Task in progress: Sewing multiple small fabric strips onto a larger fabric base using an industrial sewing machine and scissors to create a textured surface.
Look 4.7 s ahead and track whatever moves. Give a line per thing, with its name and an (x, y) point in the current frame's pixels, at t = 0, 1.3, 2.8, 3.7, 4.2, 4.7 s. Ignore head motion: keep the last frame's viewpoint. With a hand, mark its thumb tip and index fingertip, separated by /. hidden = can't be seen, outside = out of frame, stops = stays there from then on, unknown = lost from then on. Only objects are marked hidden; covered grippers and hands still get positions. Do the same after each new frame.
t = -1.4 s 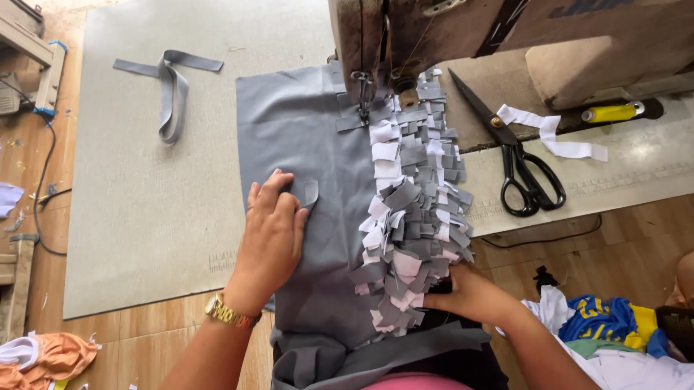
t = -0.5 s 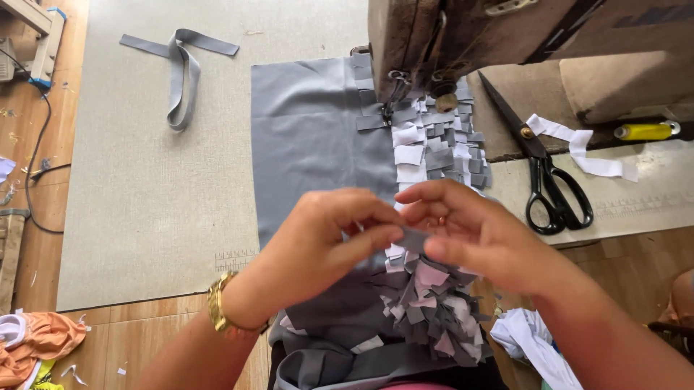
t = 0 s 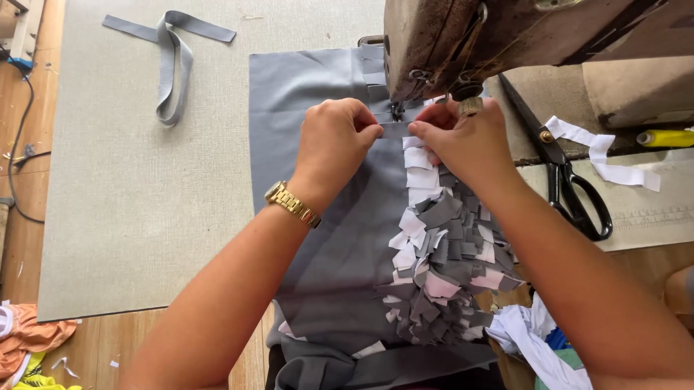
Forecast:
gray fabric base with fringe: (363, 200) (384, 210) (382, 205) (369, 193) stops
short gray fabric strip: (395, 130) (400, 132) (400, 116) (387, 116) stops
long gray fabric strip: (171, 60) (171, 60) (171, 60) (159, 66) (248, 179) outside
left hand: (376, 126)/(375, 125) (379, 172)/(392, 137) (376, 160)/(389, 121) (239, 82)/(222, 63) (237, 204)/(240, 199) outside
right hand: (411, 132)/(414, 125) (413, 168)/(406, 141) (418, 147)/(413, 125) (574, 244)/(593, 209) (519, 325)/(517, 293) outside

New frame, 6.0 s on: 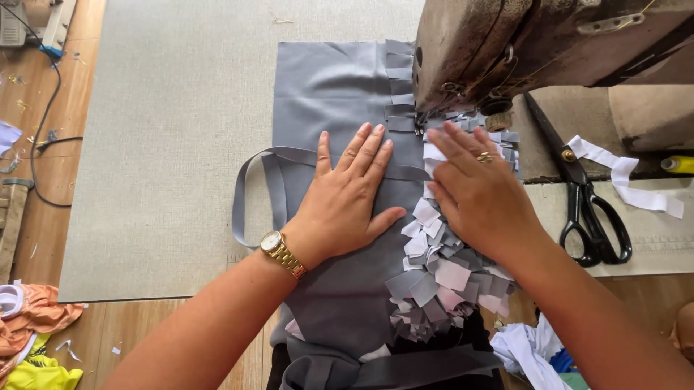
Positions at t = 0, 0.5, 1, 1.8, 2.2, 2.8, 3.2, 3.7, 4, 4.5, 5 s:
long gray fabric strip: (273, 154) (275, 155) (278, 155) (283, 151) (281, 152) (279, 159) (298, 149) (300, 147) (303, 148) (296, 147) (272, 145)
left hand: (406, 211)/(391, 142) (414, 171)/(411, 149) (403, 139)/(399, 130) (397, 140)/(397, 133) (399, 134)/(394, 129) (401, 148)/(406, 140) (401, 179)/(414, 143) (402, 180)/(411, 145) (400, 180)/(412, 144) (398, 174)/(411, 134) (375, 127)/(361, 113)
right hand: (429, 184)/(434, 176) (442, 169)/(446, 165) (446, 136)/(451, 141) (448, 140)/(454, 143) (449, 135)/(455, 144) (482, 145)/(482, 133) (433, 186)/(431, 149) (433, 186)/(436, 152) (433, 186)/(436, 153) (433, 176)/(435, 147) (584, 248)/(613, 224)

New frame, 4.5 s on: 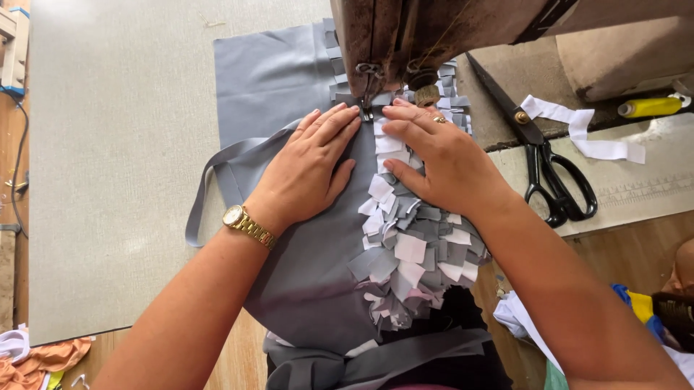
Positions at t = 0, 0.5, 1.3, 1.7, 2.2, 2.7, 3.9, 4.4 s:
gray fabric base with fringe: (356, 193) (352, 179) (352, 179) (352, 179) (352, 179) (352, 179) (352, 163) (354, 170)
long gray fabric strip: (226, 155) (220, 156) (225, 166) (225, 163) (218, 169) (201, 210) (196, 222) (194, 225)
black tailor scissors: (535, 141) (535, 141) (427, 233) (393, 201) (496, 230) (554, 170) stops
left hand: (352, 164)/(359, 121) (325, 120)/(307, 107) (312, 105)/(297, 128) (313, 109)/(299, 130) (300, 101)/(285, 117) (292, 213)/(276, 222) (292, 231)/(283, 239) (292, 230)/(284, 238)
right hand: (387, 161)/(384, 131) (550, 210)/(576, 181) (492, 252)/(446, 287) (434, 209)/(414, 244) (509, 278)/(509, 262) (553, 232)/(575, 193) (293, 262)/(320, 188) (347, 280)/(368, 210)

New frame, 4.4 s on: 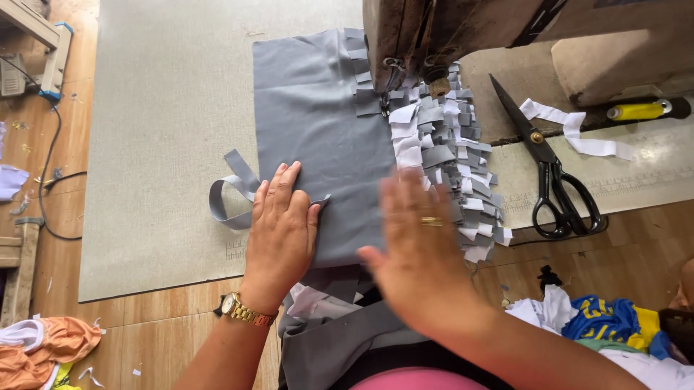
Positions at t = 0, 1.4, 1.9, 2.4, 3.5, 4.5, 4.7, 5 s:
gray fabric base with fringe: (369, 160) (372, 157) (369, 154) (369, 159) (354, 128) stops
long gray fabric strip: (232, 195) (243, 192) (238, 191) (236, 195) (247, 177) (250, 184) stops
left hand: (315, 205)/(307, 213) (347, 179)/(331, 181) (343, 179)/(329, 180) (342, 183)/(328, 185) (377, 151)/(366, 153) (366, 123)/(368, 121) stops
right hand: (361, 251)/(384, 183) (374, 179)/(395, 122) (477, 283)/(496, 188) (604, 372)/(581, 330) (389, 159)/(385, 153) (399, 108)/(406, 110) (402, 104)/(410, 106) (403, 98)/(411, 103)

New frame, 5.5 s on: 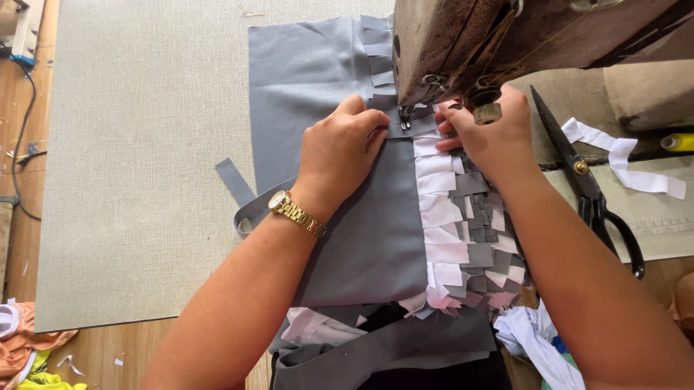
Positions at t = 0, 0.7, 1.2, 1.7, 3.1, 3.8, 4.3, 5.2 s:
long gray fabric strip: (247, 204) (244, 203) (245, 194) (244, 192) (245, 163) (245, 163) (247, 161) (244, 195)
black tailor scissors: (590, 191) (590, 191) (590, 191) (590, 191) (461, 266) (435, 217) (432, 214) (618, 180)
left hand: (380, 133)/(385, 126) (379, 124)/(390, 128) (385, 128)/(395, 128) (383, 122)/(393, 122) (351, 107)/(359, 104) (349, 111)/(361, 109) (347, 119)/(360, 108) (306, 205)/(304, 167)
right hand: (443, 102)/(452, 111) (426, 124)/(437, 123) (424, 122)/(454, 114) (424, 116)/(449, 113) (536, 316)/(474, 297) (461, 242)/(456, 268) (465, 228)/(453, 261) (624, 247)/(647, 214)

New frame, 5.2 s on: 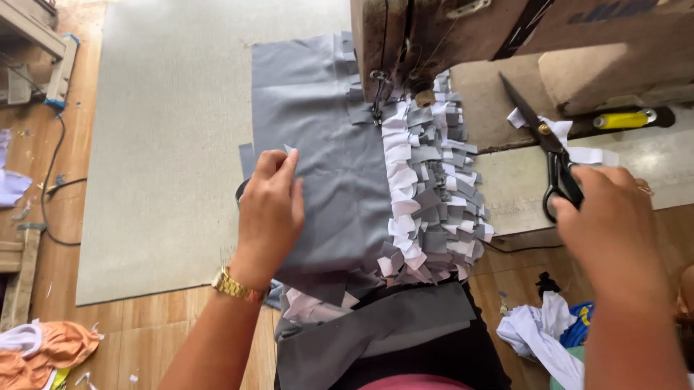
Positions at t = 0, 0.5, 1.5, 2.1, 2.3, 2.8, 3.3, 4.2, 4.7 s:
long gray fabric strip: (246, 173) (253, 186) (314, 178) (361, 125) (367, 129) (258, 184) (259, 186) (256, 185) (269, 179)
left hand: (296, 181)/(292, 150) (333, 208)/(298, 165) (305, 177)/(320, 166) (348, 120)/(347, 106) (356, 127)/(353, 122) (347, 128)/(368, 129) (348, 125)/(367, 131) (350, 127)/(360, 129) (369, 162)/(364, 120)
right hand: (559, 200)/(576, 173) (385, 230)/(403, 173) (381, 183)/(370, 161) (399, 120)/(400, 118) (402, 123)/(399, 119) (402, 119)/(401, 115) (401, 118)/(400, 115) (400, 123)/(412, 117) (415, 121)/(431, 115)

